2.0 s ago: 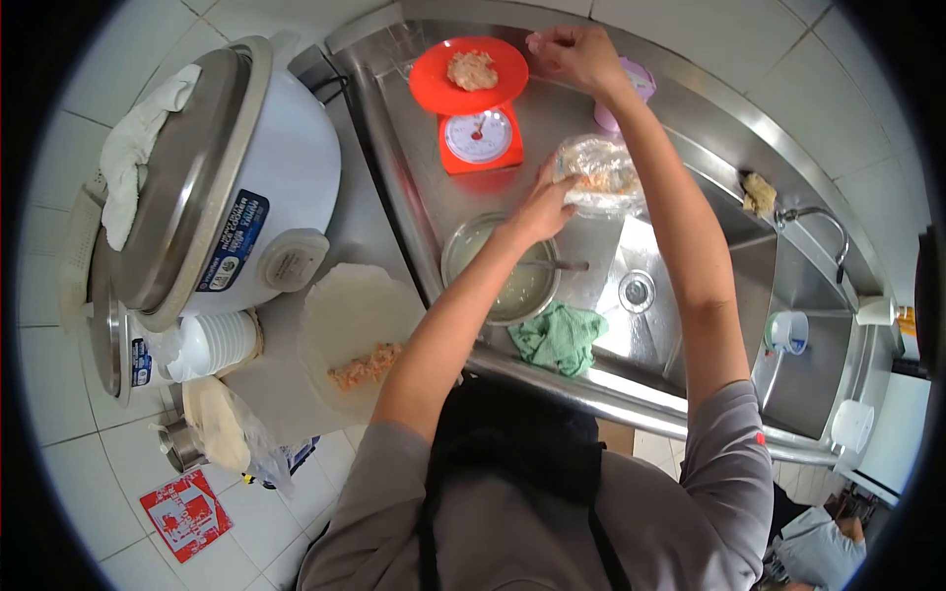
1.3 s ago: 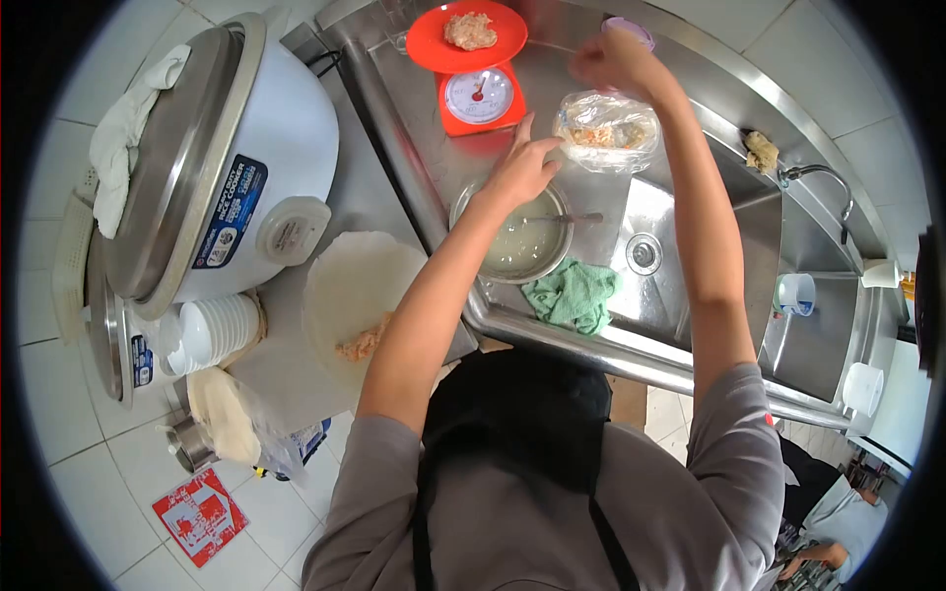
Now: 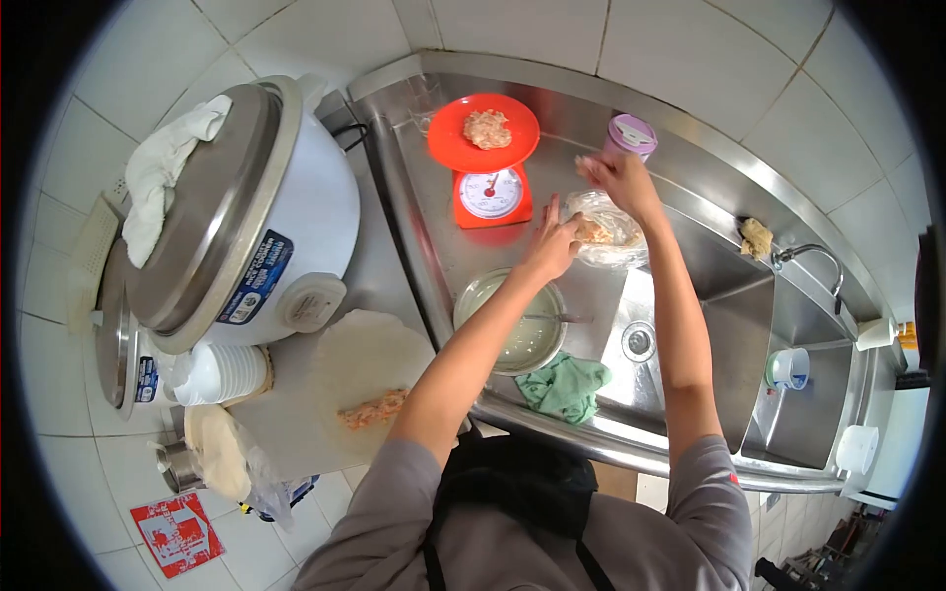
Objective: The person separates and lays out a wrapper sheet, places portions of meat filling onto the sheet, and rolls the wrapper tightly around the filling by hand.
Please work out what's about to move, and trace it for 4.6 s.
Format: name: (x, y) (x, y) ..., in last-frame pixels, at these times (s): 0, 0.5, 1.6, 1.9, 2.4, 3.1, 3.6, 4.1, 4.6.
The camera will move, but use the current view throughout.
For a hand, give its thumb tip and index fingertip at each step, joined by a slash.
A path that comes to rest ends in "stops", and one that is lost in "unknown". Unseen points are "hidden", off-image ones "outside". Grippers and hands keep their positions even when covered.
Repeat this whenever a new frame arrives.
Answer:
clear plastic bag of meat filling: (606, 230) (580, 235) (580, 235) (580, 235) (580, 235) (602, 216) (606, 219) (605, 218) (589, 221)
round portion of meat filling: (486, 129) (486, 129) (486, 129) (486, 129) (564, 94) (613, 209) (623, 215) hidden hidden
left hand: (576, 246)/(579, 213) (491, 279)/(487, 242) (473, 282)/(467, 244) (481, 283)/(474, 240) (517, 263)/(520, 244) (592, 236)/(595, 217) (559, 219)/(549, 217) (584, 217)/(578, 217) (559, 209)/(557, 212)
right hand: (581, 166)/(586, 169) (486, 127)/(490, 116) (509, 99)/(504, 98) (450, 134)/(467, 111) (572, 61)/(552, 74) (603, 215)/(607, 197) (575, 224)/(585, 213) (620, 203)/(613, 199) (641, 196)/(622, 198)

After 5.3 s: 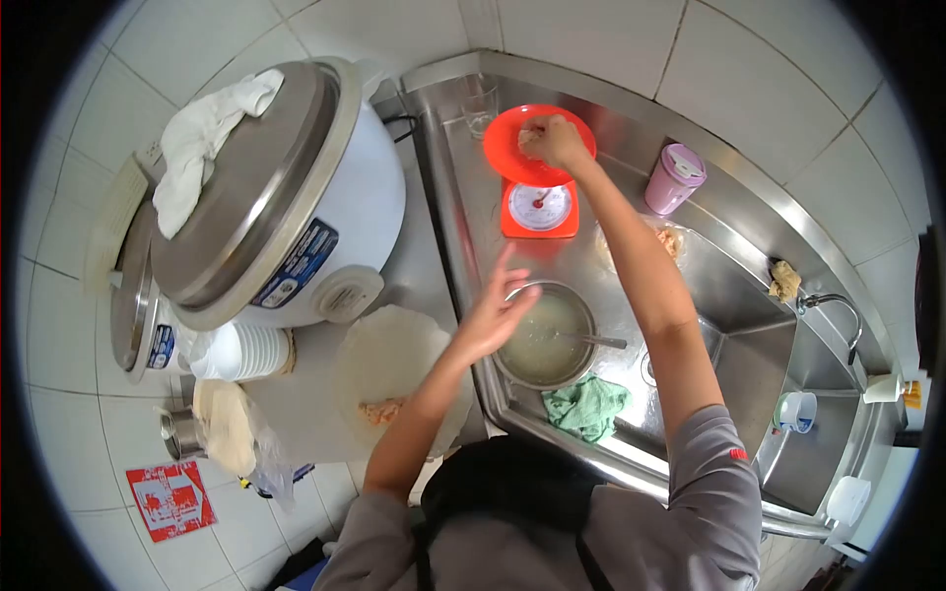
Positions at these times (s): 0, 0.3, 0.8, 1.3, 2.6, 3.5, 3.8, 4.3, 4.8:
log of meat filling: (381, 409) (381, 409) (400, 433) (406, 421) (406, 402) stops
left hand: (532, 290)/(508, 246) (352, 390)/(339, 362) (383, 428)/(377, 401) (391, 430)/(387, 404) (369, 446)/(355, 421) (373, 443)/(358, 417) (376, 442)/(362, 415) (386, 437)/(375, 409) (413, 414)/(408, 388)
right hand: (526, 141)/(523, 136) (541, 134)/(545, 118) (424, 420)/(419, 401) (435, 409)/(432, 399) (539, 129)/(536, 122) (557, 120)/(563, 122) (565, 118)/(570, 119) (602, 127)/(603, 123) (672, 239)/(666, 236)

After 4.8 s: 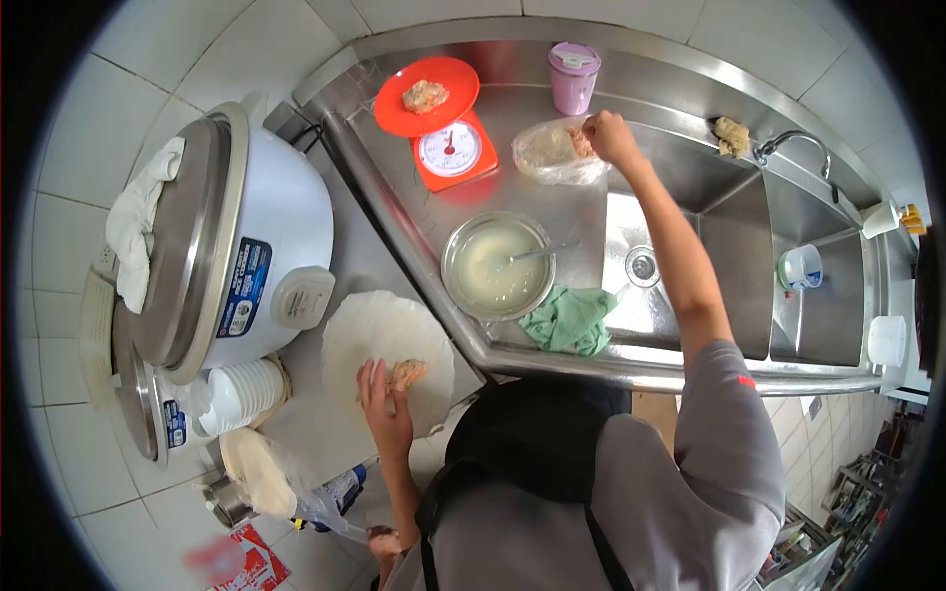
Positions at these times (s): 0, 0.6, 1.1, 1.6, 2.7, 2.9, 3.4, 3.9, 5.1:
left hand: (398, 386)/(384, 362) (359, 401)/(343, 382) (395, 404)/(369, 381) (410, 398)/(387, 374) (567, 175)/(548, 172) (567, 181)/(549, 170) (561, 185)/(576, 167) (560, 191)/(574, 181) (578, 158)/(578, 154)
right hand: (590, 131)/(584, 130) (497, 209)/(491, 204) (403, 396)/(374, 381) (419, 370)/(399, 363) (580, 153)/(571, 134) (581, 158)/(571, 138) (571, 164)/(562, 151) (570, 148)/(567, 143) (583, 166)/(578, 159)

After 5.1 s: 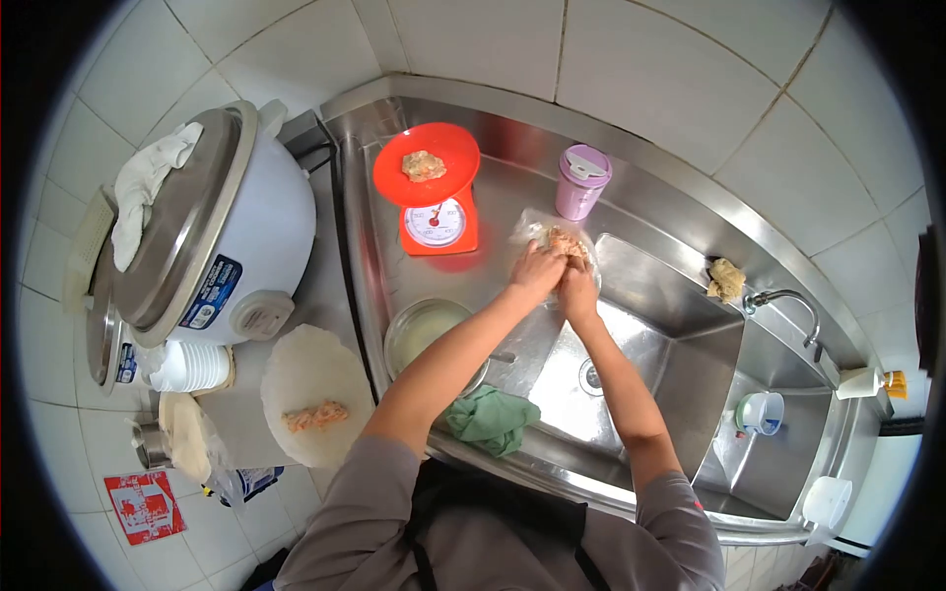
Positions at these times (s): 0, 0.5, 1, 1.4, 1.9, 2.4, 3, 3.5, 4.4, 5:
clear plastic bag of meat filling: (556, 248) (542, 267) (535, 270) (524, 271) (522, 276) (528, 271) (496, 284) stops
left hand: (553, 269)/(556, 264) (515, 286)/(532, 250) (509, 290)/(524, 251) (498, 295)/(500, 277) (505, 279)/(504, 260) (515, 295)/(515, 256) (435, 358)/(437, 314) (329, 451)/(319, 424) (288, 445)/(280, 426) (281, 454)/(275, 438)
right hand: (558, 276)/(556, 266) (559, 304)/(555, 296) (556, 309)/(553, 304) (531, 255)/(527, 249) (522, 260)/(516, 256) (539, 291)/(536, 290) (417, 155)/(414, 150) (422, 154)/(424, 147) (438, 128)/(436, 119) (400, 167)/(416, 136)

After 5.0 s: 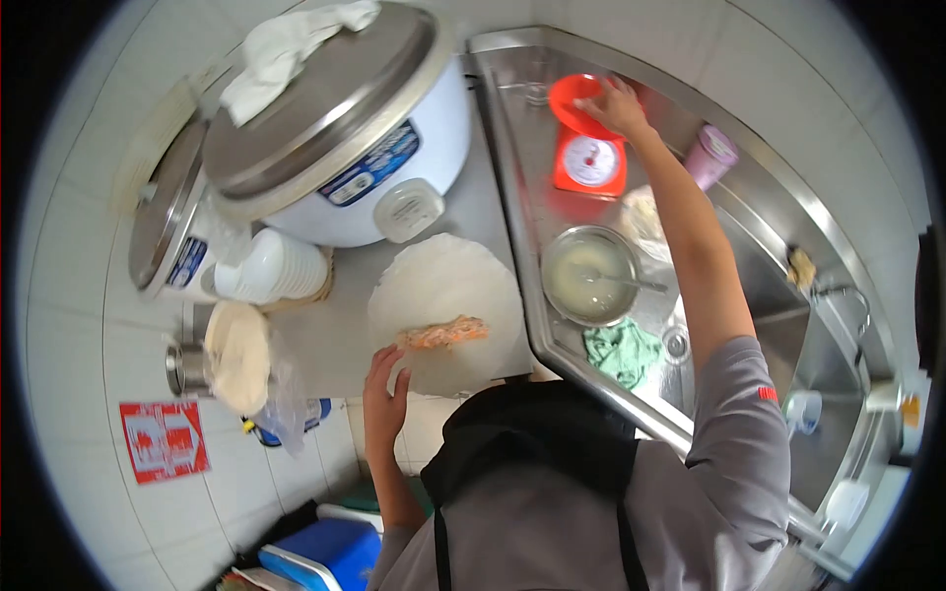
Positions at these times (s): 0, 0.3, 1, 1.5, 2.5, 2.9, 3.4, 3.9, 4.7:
pale lump of meat filling: (594, 103) (603, 104) (652, 220) hidden hidden hidden hidden hidden hidden
log of meat filling: (443, 332) (443, 332) (443, 332) (439, 334) (462, 329) (439, 333) (435, 332) (420, 332) (441, 332)
left hand: (406, 371)/(400, 352) (400, 388)/(392, 369) (426, 365)/(408, 330) (423, 355)/(415, 325) (445, 356)/(440, 321) (490, 346)/(483, 317) (414, 357)/(406, 327) (414, 357)/(406, 331) (402, 359)/(396, 331)
right hand: (576, 103)/(591, 82) (589, 103)/(606, 96) (644, 205)/(654, 192) (472, 341)/(463, 320) (485, 340)/(479, 317) (492, 338)/(485, 322) (429, 351)/(421, 342) (418, 339)/(416, 333) (658, 208)/(658, 204)

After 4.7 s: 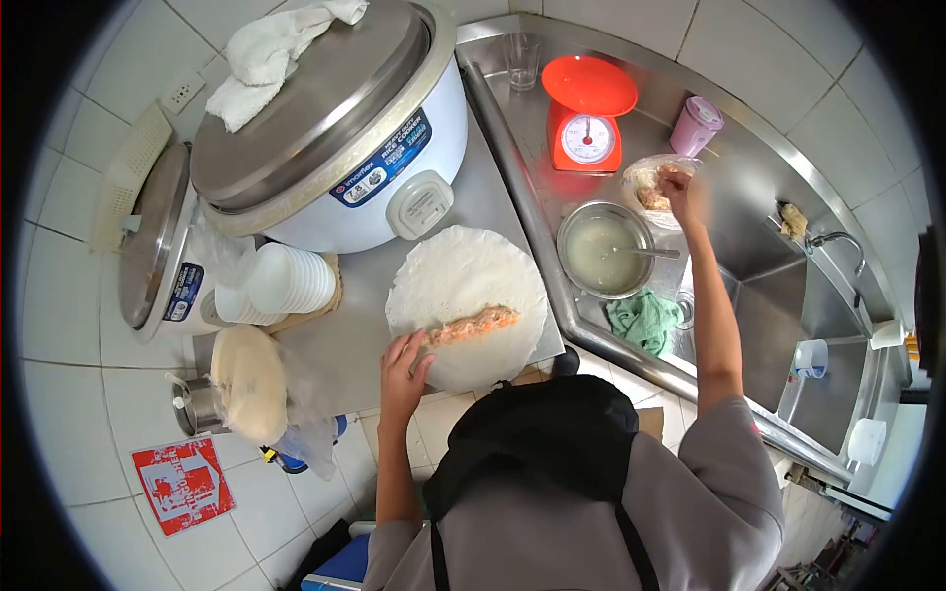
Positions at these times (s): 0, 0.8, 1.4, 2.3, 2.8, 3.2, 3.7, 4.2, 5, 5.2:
pink lump of meat filling: hidden hidden hidden hidden hidden hidden (671, 159) (586, 82) (606, 83) (606, 83)
log of meat filling: (469, 325) (485, 321) (476, 325) (473, 326) (486, 319) (486, 319) (486, 319) (486, 319) (500, 320) (499, 320)
left hand: (432, 358)/(421, 331) (472, 341)/(470, 313) (464, 345)/(453, 313) (501, 331)/(501, 306) (492, 342)/(485, 309) (497, 343)/(487, 313) (491, 341)/(481, 308) (493, 353)/(482, 320) (493, 336)/(493, 310) (495, 335)/(494, 309)
right hand: (659, 178)/(658, 174) (515, 324)/(501, 304) (505, 334)/(498, 308) (521, 318)/(517, 309) (670, 188)/(672, 184) (644, 201)/(647, 188) (669, 158)/(670, 144) (576, 75)/(581, 67) (512, 318)/(509, 311) (508, 330)/(504, 315)

